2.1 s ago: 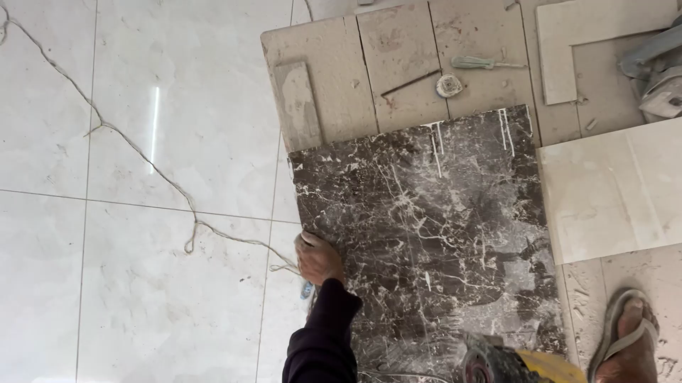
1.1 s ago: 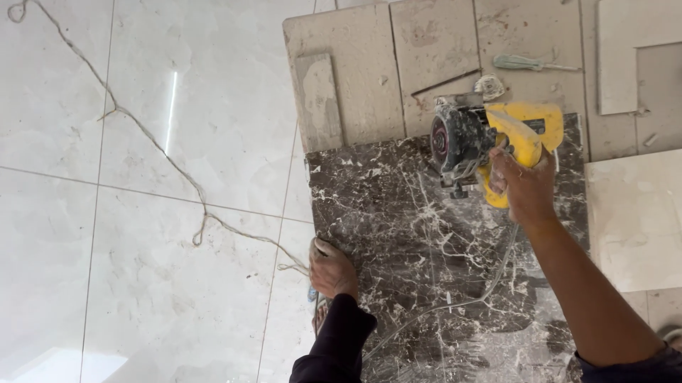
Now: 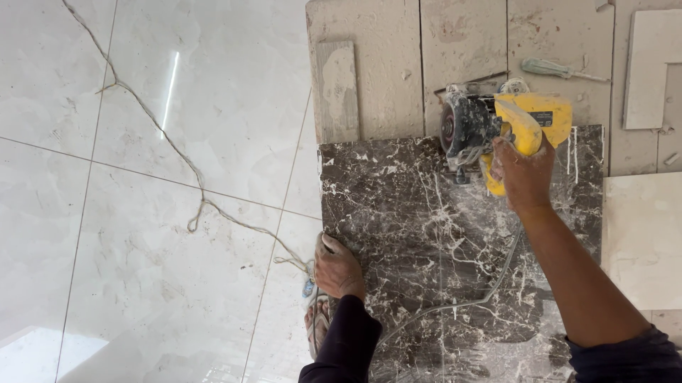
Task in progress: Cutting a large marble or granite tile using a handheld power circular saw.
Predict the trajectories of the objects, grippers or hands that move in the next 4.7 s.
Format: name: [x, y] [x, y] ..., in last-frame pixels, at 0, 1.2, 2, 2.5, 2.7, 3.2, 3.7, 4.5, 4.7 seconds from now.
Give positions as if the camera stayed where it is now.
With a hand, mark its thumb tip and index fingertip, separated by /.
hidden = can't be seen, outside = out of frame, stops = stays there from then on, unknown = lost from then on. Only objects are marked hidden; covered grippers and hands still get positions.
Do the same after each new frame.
yellow handheld circular saw: [503, 130] [502, 125] [500, 120] [501, 117] [504, 116] [507, 115] [510, 115] [511, 120] [511, 121]
right hand: [494, 142]/[504, 130] [498, 134]/[507, 119] [500, 130]/[510, 114] [499, 128]/[510, 112] [506, 127]/[521, 109] [513, 128]/[530, 110] [516, 130]/[535, 113] [518, 133]/[536, 118] [518, 135]/[533, 122]

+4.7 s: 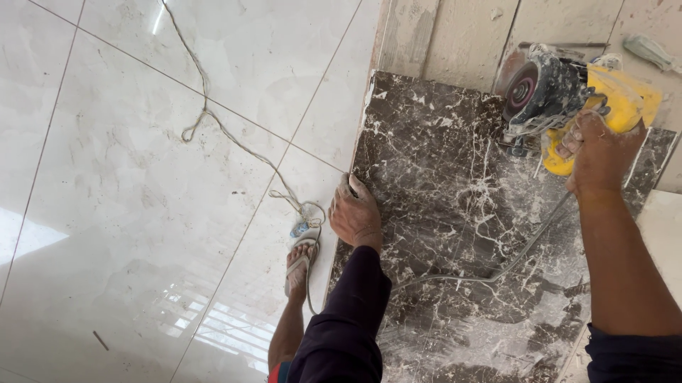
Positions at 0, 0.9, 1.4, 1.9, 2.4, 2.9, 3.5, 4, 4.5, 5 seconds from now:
yellow handheld circular saw: [580, 101] [578, 109] [574, 120] [575, 125] [574, 129] [571, 130] [570, 135] [566, 140] [566, 143] [566, 146]
right hand: [582, 118]/[604, 108] [582, 120]/[598, 113] [582, 129]/[600, 120] [580, 133]/[596, 127] [578, 137]/[590, 133] [576, 142]/[591, 135] [575, 146]/[590, 138] [570, 149]/[580, 143] [570, 151]/[582, 148] [569, 156]/[581, 151]

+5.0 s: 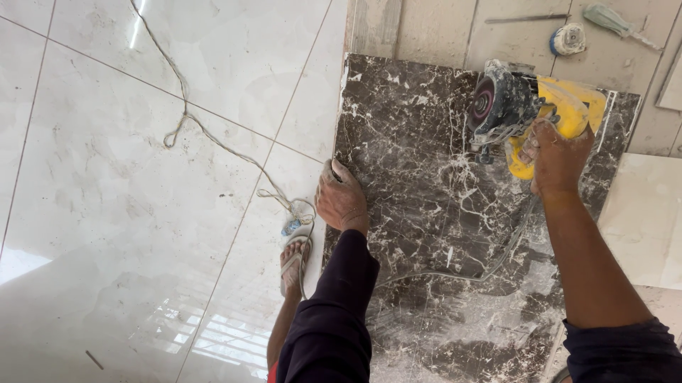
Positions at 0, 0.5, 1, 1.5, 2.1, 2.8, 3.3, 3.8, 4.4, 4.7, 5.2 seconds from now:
yellow handheld circular saw: [535, 112] [534, 116] [532, 119] [530, 126] [525, 127] [525, 134] [523, 138] [522, 141] [520, 145] stops
right hand: [538, 121]/[549, 114] [538, 124]/[548, 118] [538, 131]/[556, 118] [533, 137]/[551, 123] [528, 138]/[545, 124] [525, 141]/[535, 128] [523, 145]/[531, 131] [522, 148]/[530, 134] [520, 153]/[527, 138] [518, 155]/[527, 140] [518, 158]/[525, 145]

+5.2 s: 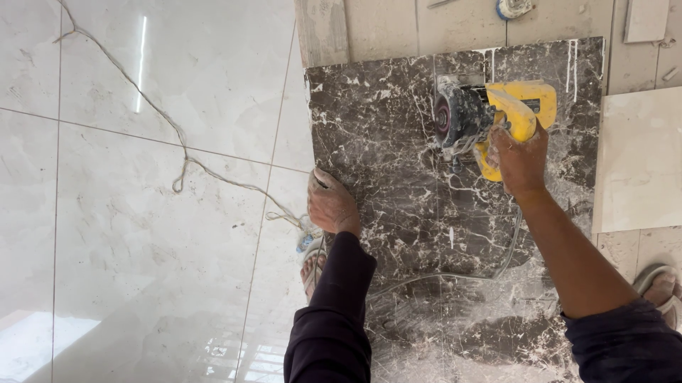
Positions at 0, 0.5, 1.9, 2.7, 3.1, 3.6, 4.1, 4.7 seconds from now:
yellow handheld circular saw: [493, 121] [493, 125] [492, 132] [492, 141] [490, 142] [490, 145] stops
right hand: [495, 129]/[499, 114] [494, 133]/[498, 120] [495, 144]/[501, 128] [494, 150]/[498, 135] [491, 152]/[497, 140] [491, 156]/[497, 142] [489, 160]/[495, 145] [487, 160]/[493, 145]

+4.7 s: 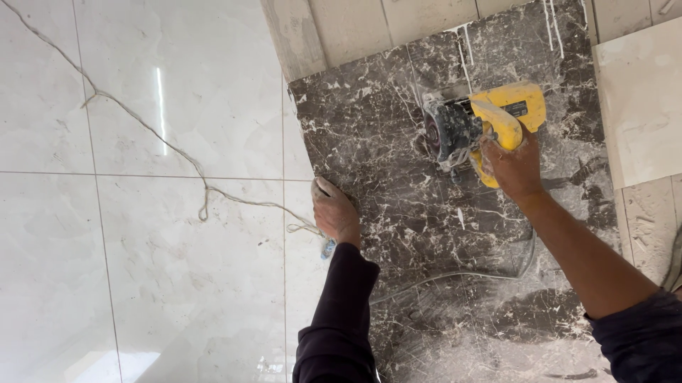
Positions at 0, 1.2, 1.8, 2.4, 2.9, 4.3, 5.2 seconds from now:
yellow handheld circular saw: [482, 129] [482, 136] [483, 141] [483, 145] [482, 148] [486, 159] [486, 166]
left hand: [320, 179]/[315, 182] [337, 219]/[325, 216] stops
right hand: [484, 141]/[489, 124] [483, 146]/[487, 131] [486, 151]/[489, 138] [485, 156]/[489, 141] [486, 159]/[490, 145] [489, 171]/[493, 156] [489, 178]/[494, 163]

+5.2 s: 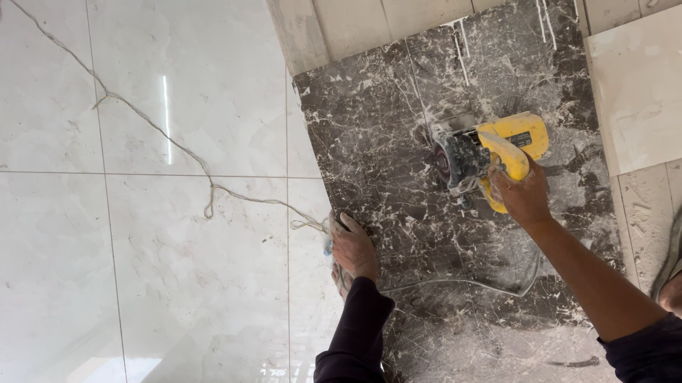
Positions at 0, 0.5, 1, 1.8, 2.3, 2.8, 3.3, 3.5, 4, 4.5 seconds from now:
yellow handheld circular saw: [488, 159] [488, 161] [489, 165] [491, 170] [493, 172] [492, 175] [491, 178] [492, 179] [495, 182] [514, 229]
right hand: [492, 170]/[496, 155] [493, 174]/[496, 159] [495, 179]/[499, 162] [494, 187]/[500, 170] [497, 188]/[502, 171] [496, 191]/[503, 175] [494, 193]/[500, 177] [493, 196]/[500, 179] [499, 195]/[503, 179] [523, 229]/[525, 224]

